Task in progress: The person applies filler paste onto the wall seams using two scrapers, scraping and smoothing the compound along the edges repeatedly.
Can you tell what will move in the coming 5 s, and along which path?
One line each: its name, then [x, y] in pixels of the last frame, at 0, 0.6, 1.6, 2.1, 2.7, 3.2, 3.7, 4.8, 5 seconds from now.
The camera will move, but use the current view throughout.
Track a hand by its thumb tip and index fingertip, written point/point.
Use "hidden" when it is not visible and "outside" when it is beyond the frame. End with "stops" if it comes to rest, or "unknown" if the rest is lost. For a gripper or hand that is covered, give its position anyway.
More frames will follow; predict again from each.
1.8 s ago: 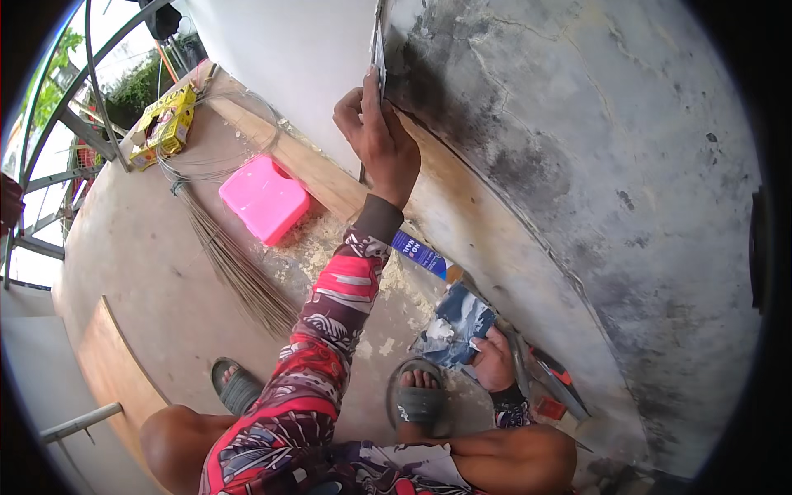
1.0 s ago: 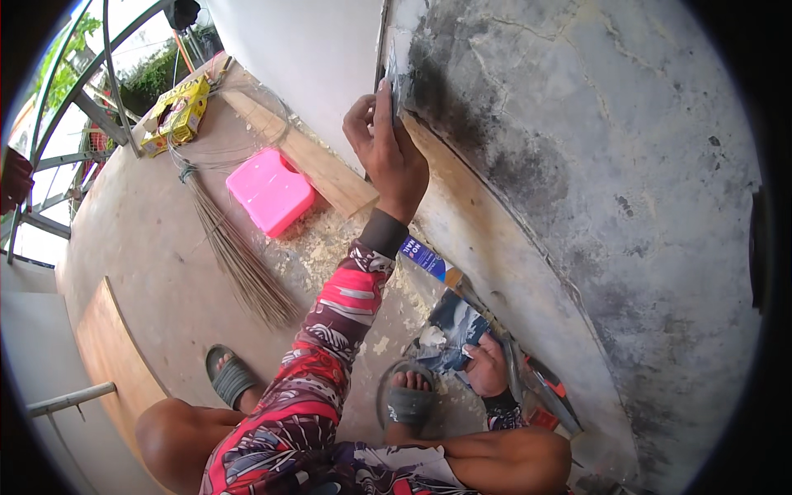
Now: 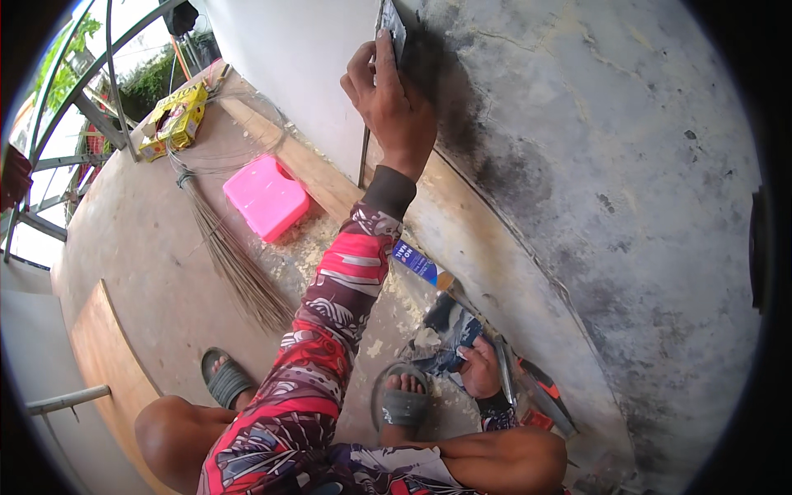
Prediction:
dark metal scraper blade: [391, 31] [387, 35] [424, 74] [396, 85] [404, 249] [396, 244] [404, 255] [410, 304] [414, 296]
blue metal scraper blade with filler: [444, 335] [445, 336] [444, 335] [446, 335] [455, 313] [451, 309] [455, 306] [467, 296] [450, 302]
left hand: [399, 72]/[391, 33] [394, 80]/[388, 36] [412, 115]/[413, 71] [393, 115]/[391, 83] [389, 255]/[399, 246] [379, 257]/[390, 247] [388, 270]/[397, 259] [400, 309]/[404, 308] [406, 297]/[411, 297]
right hand: [461, 346]/[455, 333] [462, 344]/[456, 332] [463, 347]/[458, 336] [463, 348]/[456, 330] [476, 328]/[471, 309] [470, 324]/[466, 308] [472, 323]/[468, 306] [474, 321]/[470, 314] [447, 332]/[455, 339]

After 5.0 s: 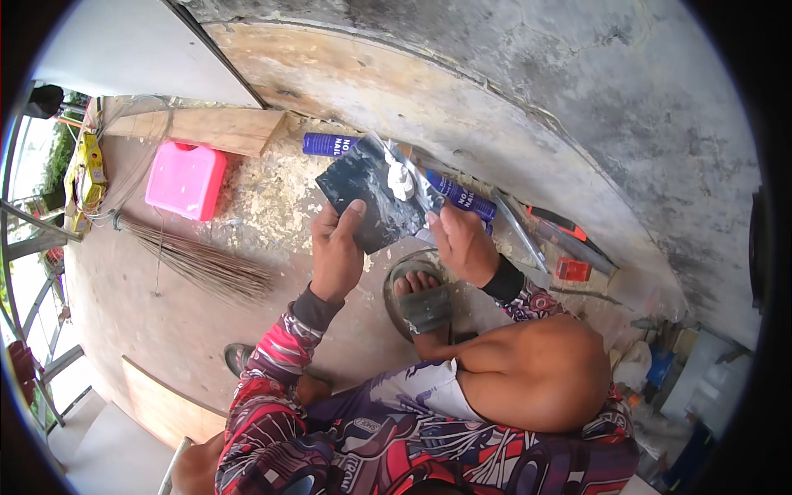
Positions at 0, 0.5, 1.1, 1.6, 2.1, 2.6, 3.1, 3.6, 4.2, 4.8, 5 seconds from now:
dark metal scraper blade: [369, 196] [334, 165] [332, 192] [381, 220] [291, 139] [198, 36] [206, 25] [221, 21] [224, 46] [181, 4] outside
blue metal scraper blade with filler: [415, 183] [418, 190] [441, 176] [433, 179] [449, 193] [447, 200] [455, 204] [453, 208] stops
left hand: [360, 202]/[367, 198] [321, 187]/[324, 171] [318, 214]/[321, 192] [361, 249]/[390, 218] [277, 157]/[283, 133] [226, 64]/[191, 41] [240, 52]/[197, 29] [264, 39]/[213, 12] [265, 62]/[218, 40] [231, 5]/outside outside
right hand: [427, 219]/[441, 223] [445, 205]/[432, 192] [468, 194]/[457, 167] [456, 196]/[445, 183] [478, 199]/[467, 178] [476, 207]/[465, 194] [480, 209]/[471, 201] [479, 215]/[471, 197] stops

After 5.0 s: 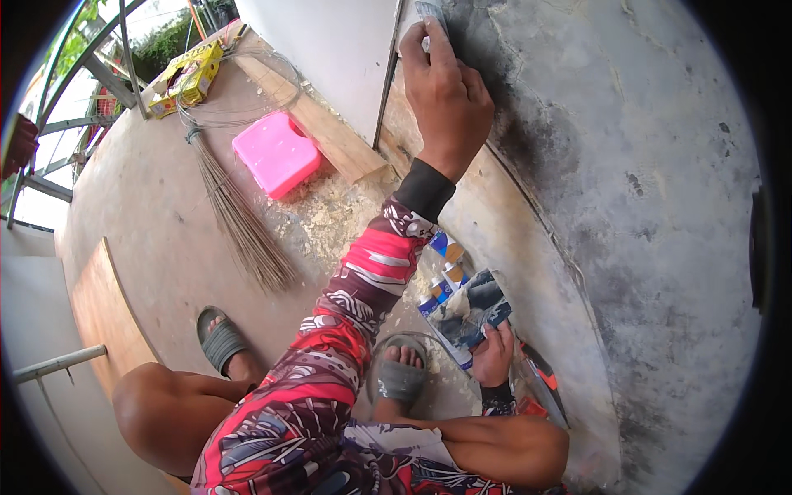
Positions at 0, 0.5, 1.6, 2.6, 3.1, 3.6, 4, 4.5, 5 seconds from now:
dark metal scraper blade: [432, 22] [393, 72] [419, 56] [456, 259] [405, 264] [433, 280] [439, 303] [381, 134] [400, 80]
blue metal scraper blade with filler: [468, 312] [471, 315] [471, 313] [476, 291] [477, 280] [483, 283] [485, 290] [484, 298] [486, 306]
left hand: [457, 68]/[438, 20] [391, 97]/[382, 73] [413, 92]/[413, 60] [434, 273]/[446, 253] [389, 271]/[390, 264] [396, 278]/[428, 269] [403, 303]/[440, 296] [380, 161]/[383, 138] [405, 117]/[400, 80]
right hand: [489, 325]/[488, 309] [489, 326]/[489, 315] [486, 329]/[486, 309] [488, 307]/[490, 287] [494, 299]/[497, 272] [496, 299]/[495, 279] [496, 303]/[492, 293] [502, 315]/[502, 296] [504, 319]/[502, 302]

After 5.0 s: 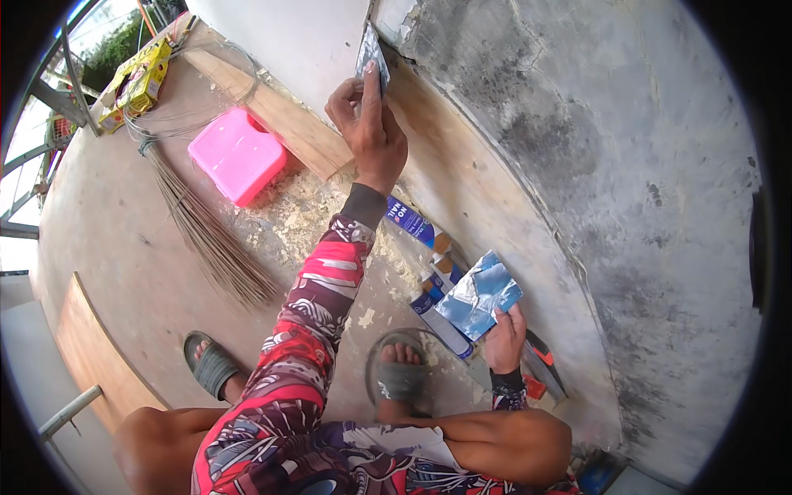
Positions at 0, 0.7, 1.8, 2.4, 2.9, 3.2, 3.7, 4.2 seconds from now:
dark metal scraper blade: [371, 62] [362, 78] [374, 55] [374, 32] [382, 31] [383, 32] [403, 38] [389, 38]
left hand: [379, 103]/[373, 63] [368, 124]/[361, 87] [379, 95]/[372, 58] [387, 72]/[380, 33] [388, 69]/[383, 28] [391, 69]/[385, 26] [407, 77]/[408, 38] [397, 80]/[393, 39]

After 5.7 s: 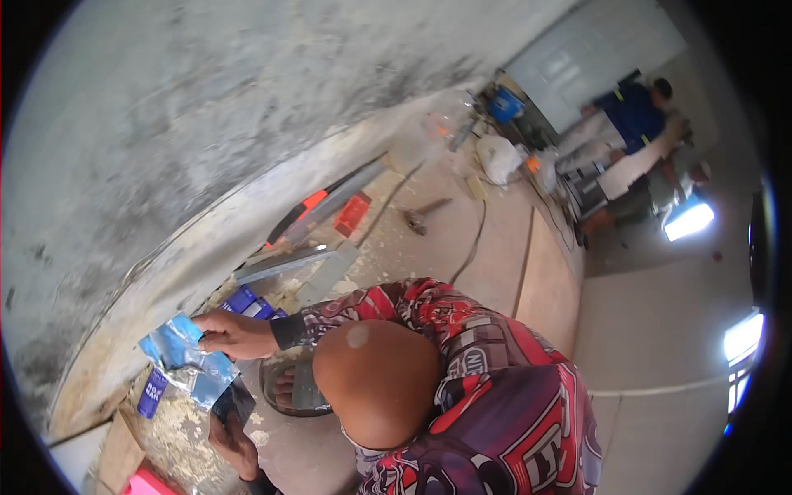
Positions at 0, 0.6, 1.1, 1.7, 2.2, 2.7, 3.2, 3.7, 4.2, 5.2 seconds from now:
dark metal scraper blade: [234, 403] [199, 393] [190, 398] [207, 406] [212, 389] [209, 391] [221, 390] [231, 404] [160, 439] [64, 413]
blue metal scraper blade with filler: [187, 360] [227, 339] [229, 333] [217, 340] [209, 336] [207, 334] [212, 340] [223, 340] [217, 325] [229, 327]
left hand: [226, 413]/[221, 403] [192, 399]/[194, 389] [182, 405]/[190, 396] [211, 417]/[196, 399] [220, 416]/[204, 391] [215, 418]/[200, 399] [229, 416]/[220, 398] [229, 411]/[223, 406] [159, 448]/[146, 434] [85, 402]/[64, 415]
right hand: [201, 343]/[203, 341] [245, 325]/[246, 328] [246, 323]/[248, 326] [239, 319]/[223, 314] [222, 330]/[212, 328] [223, 328]/[208, 326] [228, 330]/[215, 330] [236, 332]/[218, 329] [230, 312]/[213, 306] [238, 313]/[220, 308]

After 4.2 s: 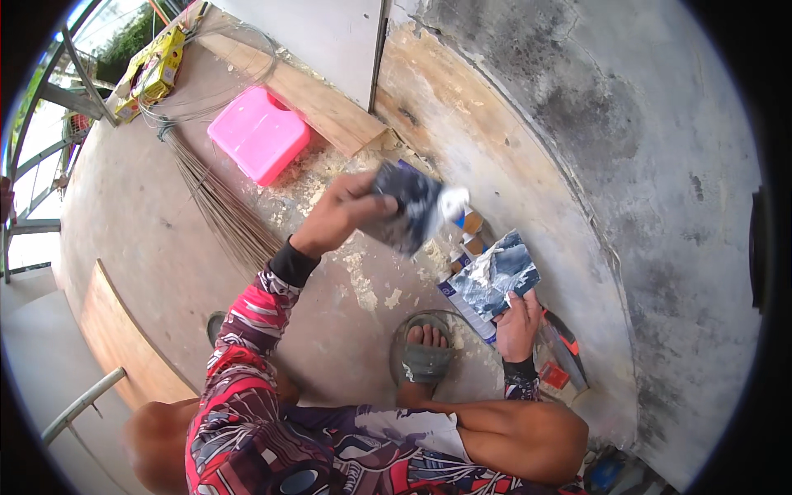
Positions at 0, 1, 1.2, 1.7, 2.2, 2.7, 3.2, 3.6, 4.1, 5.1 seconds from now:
dark metal scraper blade: [401, 208] [399, 56] [395, 74] [384, 59] [391, 46] [417, 29] [386, 63] [391, 68] [403, 85] [389, 36]
left hand: [388, 202]/[402, 187] [412, 95]/[400, 56] [406, 106]/[395, 72] [410, 79]/[387, 52] [414, 70]/[394, 42] [429, 61]/[418, 30] [391, 93]/[382, 64] [408, 105]/[387, 60] [407, 118]/[393, 81] [393, 79]/[386, 43]

